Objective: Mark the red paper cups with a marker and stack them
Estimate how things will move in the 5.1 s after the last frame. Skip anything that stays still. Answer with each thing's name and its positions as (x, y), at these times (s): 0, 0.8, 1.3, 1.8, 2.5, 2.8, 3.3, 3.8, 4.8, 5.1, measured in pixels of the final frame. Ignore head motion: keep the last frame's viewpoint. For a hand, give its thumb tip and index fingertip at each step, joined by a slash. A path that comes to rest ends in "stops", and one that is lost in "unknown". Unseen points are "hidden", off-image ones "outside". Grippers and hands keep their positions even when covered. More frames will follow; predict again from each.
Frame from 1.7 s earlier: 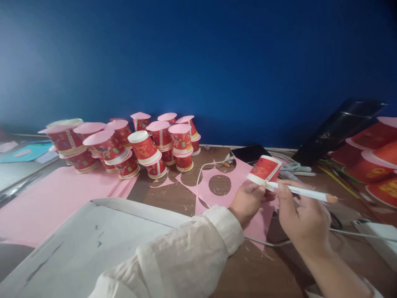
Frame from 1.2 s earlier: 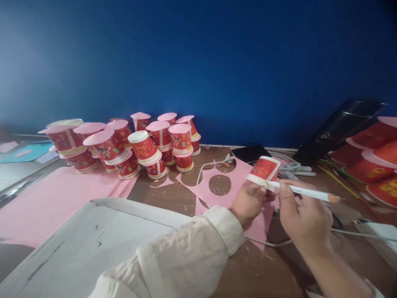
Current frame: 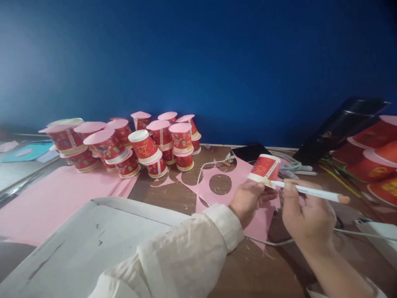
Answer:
left hand: (269, 180)/(272, 185) (272, 181)/(273, 186) (271, 181)/(272, 186) (274, 183)/(274, 188) (276, 185)/(275, 191) (276, 186)/(275, 192) (272, 186)/(275, 193) stops

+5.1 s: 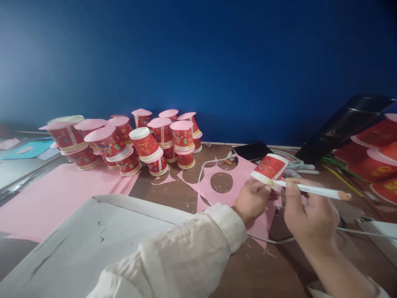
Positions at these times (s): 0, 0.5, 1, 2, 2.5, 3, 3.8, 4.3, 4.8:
red paper cup: (270, 170) (265, 166) (264, 167) (262, 163) (266, 164) (266, 165) (266, 166) stops
white marker with orange end: (312, 190) (310, 190) (287, 188) (310, 193) (304, 191) (304, 190) (303, 188) (303, 189) (311, 193)
left hand: (274, 184)/(276, 191) (268, 178)/(270, 180) (266, 180)/(269, 177) (259, 170)/(258, 173) (265, 173)/(261, 177) (263, 172)/(260, 178) stops
right hand: (289, 185)/(285, 181) (292, 184)/(293, 175) (272, 186)/(278, 176) (286, 186)/(286, 175) (282, 184)/(283, 176) (283, 185)/(280, 177) (282, 185)/(281, 178) (283, 186)/(282, 180) (286, 185)/(285, 179)

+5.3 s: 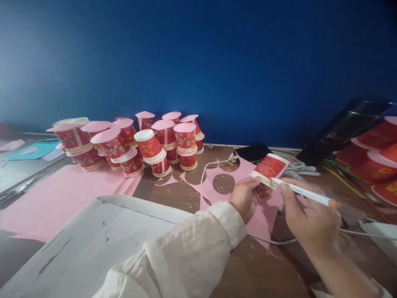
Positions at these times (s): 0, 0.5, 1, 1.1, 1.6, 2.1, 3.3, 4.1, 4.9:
white marker with orange end: (305, 192) (311, 193) (307, 194) (310, 194) (314, 193) (310, 194) (309, 191) (307, 192) (311, 193)
left hand: (264, 176)/(264, 179) (267, 177)/(268, 181) (273, 178)/(271, 184) (272, 177)/(270, 183) (266, 175)/(266, 182) stops

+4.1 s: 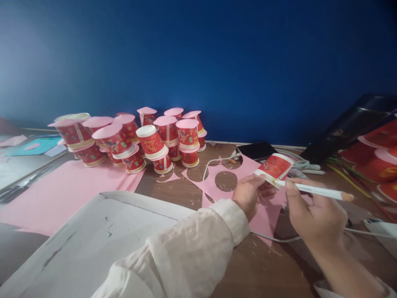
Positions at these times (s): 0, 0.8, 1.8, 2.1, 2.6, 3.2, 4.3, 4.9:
white marker with orange end: (313, 190) (318, 191) (318, 192) (322, 193) (316, 193) (312, 193) (313, 193) (318, 192)

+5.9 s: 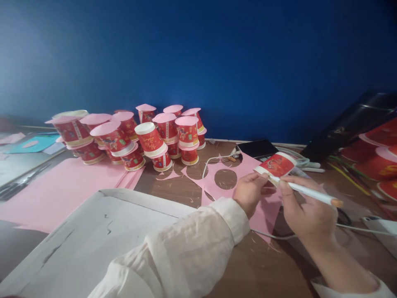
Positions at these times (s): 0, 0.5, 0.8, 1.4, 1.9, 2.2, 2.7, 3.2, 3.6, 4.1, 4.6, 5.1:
red paper cup: (275, 167) (276, 168) (278, 164) (275, 162) (273, 160) (274, 160) (272, 161) (268, 159) (270, 159) stops
white marker with orange end: (305, 190) (311, 190) (319, 191) (306, 189) (300, 188) (301, 188) (299, 188) (296, 187) (299, 187) (320, 189) (307, 188) (303, 187)
left hand: (273, 171)/(272, 180) (275, 171)/(274, 179) (273, 171)/(272, 178) (274, 170)/(273, 176) (274, 169)/(272, 178) (274, 168)/(274, 178) (275, 168)/(273, 179) (272, 167)/(271, 176) (273, 167)/(270, 177) (273, 167)/(274, 173) stops
right hand: (283, 182)/(281, 179) (287, 180)/(285, 178) (294, 181)/(291, 175) (287, 183)/(286, 174) (285, 184)/(283, 177) (284, 183)/(282, 175) (281, 182)/(279, 176) (282, 183)/(279, 176) (280, 182)/(277, 177) (296, 181)/(292, 173) (286, 180)/(282, 175) (284, 180)/(283, 171)

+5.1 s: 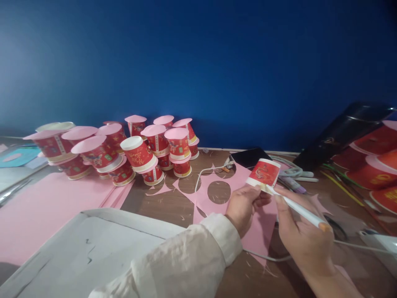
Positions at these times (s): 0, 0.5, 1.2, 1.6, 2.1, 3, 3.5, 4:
red paper cup: (264, 175) (264, 176) (268, 175) (269, 177) (270, 178) (271, 179) (271, 178) (267, 176)
white marker with orange end: (296, 207) (301, 207) (301, 207) (319, 211) (310, 208) (307, 207) (311, 210) (302, 206)
left hand: (265, 184)/(267, 187) (267, 185)/(267, 189) (265, 185)/(266, 190) (262, 185)/(266, 189) (265, 184)/(268, 190) (269, 188)/(270, 195) (266, 187)/(268, 192) (264, 186)/(266, 189)
right hand: (276, 198)/(275, 189) (281, 199)/(277, 192) (281, 199)/(277, 195) (294, 199)/(293, 190) (287, 198)/(284, 191) (283, 198)/(282, 193) (287, 200)/(284, 193) (282, 198)/(278, 191)

